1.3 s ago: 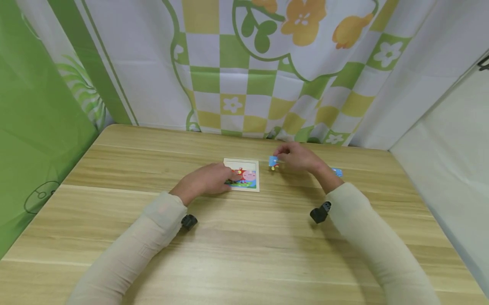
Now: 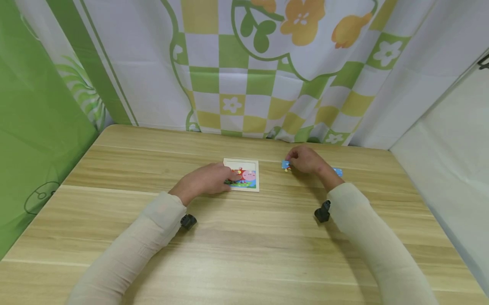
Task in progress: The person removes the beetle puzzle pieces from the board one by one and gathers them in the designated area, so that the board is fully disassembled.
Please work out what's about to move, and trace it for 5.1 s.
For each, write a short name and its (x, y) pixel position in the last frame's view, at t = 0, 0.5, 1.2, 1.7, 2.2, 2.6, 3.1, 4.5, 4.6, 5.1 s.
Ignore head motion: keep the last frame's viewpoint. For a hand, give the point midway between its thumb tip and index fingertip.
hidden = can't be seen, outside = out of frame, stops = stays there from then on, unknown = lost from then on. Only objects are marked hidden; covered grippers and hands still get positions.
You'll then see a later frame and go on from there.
pink puzzle piece: (250, 175) (250, 175) (250, 175) (250, 175) (250, 175) (250, 175) (249, 174) (257, 173) (261, 172) (276, 168)
right hand: (291, 160) (289, 159) (263, 167) (257, 173) (257, 177) (257, 176) (258, 176) (267, 168) (270, 168) (285, 164)

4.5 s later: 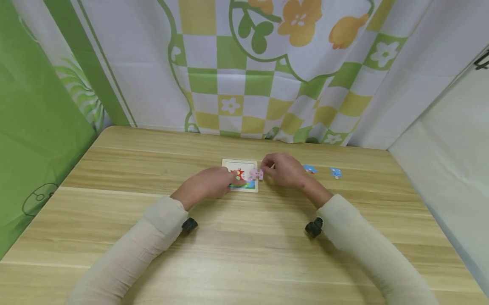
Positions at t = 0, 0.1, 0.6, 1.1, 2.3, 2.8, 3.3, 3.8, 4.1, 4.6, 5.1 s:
pink puzzle piece: (256, 174) (259, 173) (274, 169) (296, 174) (333, 186) stops
right hand: (265, 169) (268, 168) (283, 164) (303, 169) (340, 181) (343, 182) (342, 182) (317, 172) (287, 166) (251, 168) (247, 172)

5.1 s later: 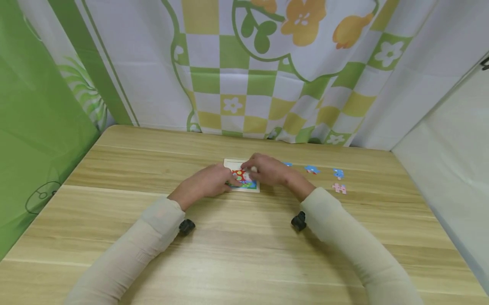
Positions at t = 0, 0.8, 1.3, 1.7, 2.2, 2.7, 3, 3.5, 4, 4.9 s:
red and yellow spotted puzzle piece: (241, 175) (240, 174) (240, 174) (248, 173) (265, 174) (286, 180) (298, 183) (315, 185) (313, 184) (309, 184)
right hand: (248, 172) (244, 167) (245, 165) (252, 165) (269, 165) (291, 171) (301, 175) (318, 177) (317, 176) (310, 177)

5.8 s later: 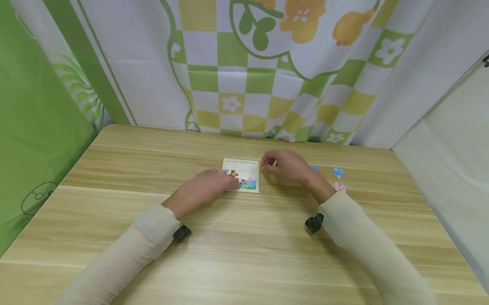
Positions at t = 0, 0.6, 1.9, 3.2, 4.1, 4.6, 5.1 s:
blue and red puzzle piece: (231, 173) (231, 173) (231, 171) (236, 169) (267, 171) (282, 178) (288, 181)
left hand: (231, 190) (232, 191) (234, 190) (235, 191) (240, 187) stops
right hand: (266, 167) (243, 167) (238, 169) (245, 164) (274, 167) (288, 172) (294, 175)

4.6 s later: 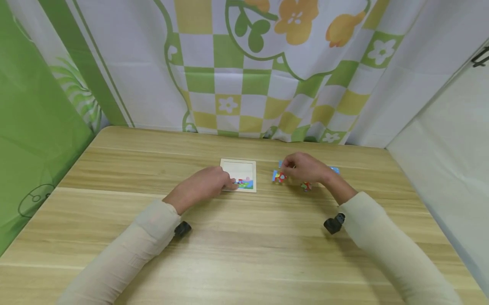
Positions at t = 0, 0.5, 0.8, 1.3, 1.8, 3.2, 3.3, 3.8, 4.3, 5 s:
blue and green corner puzzle piece: (248, 184) (248, 184) (248, 184) (248, 184) (248, 184) (248, 184) (248, 184) (248, 182) (248, 183) (266, 180)
right hand: (285, 172) (290, 175) (291, 176) (290, 176) (279, 176) (251, 183) (251, 183) (251, 182) (252, 176) (272, 172)

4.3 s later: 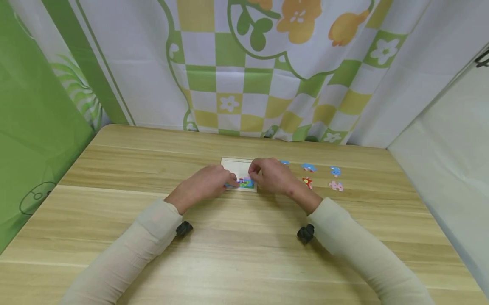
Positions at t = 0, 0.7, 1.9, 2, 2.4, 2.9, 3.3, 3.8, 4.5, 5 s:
blue and green corner puzzle piece: (249, 182) (267, 179) (330, 204) (334, 205) (340, 206) stops
right hand: (253, 175) (273, 171) (335, 195) (338, 195) (341, 197) (340, 199) (340, 199) (319, 191) (259, 185) (246, 184)

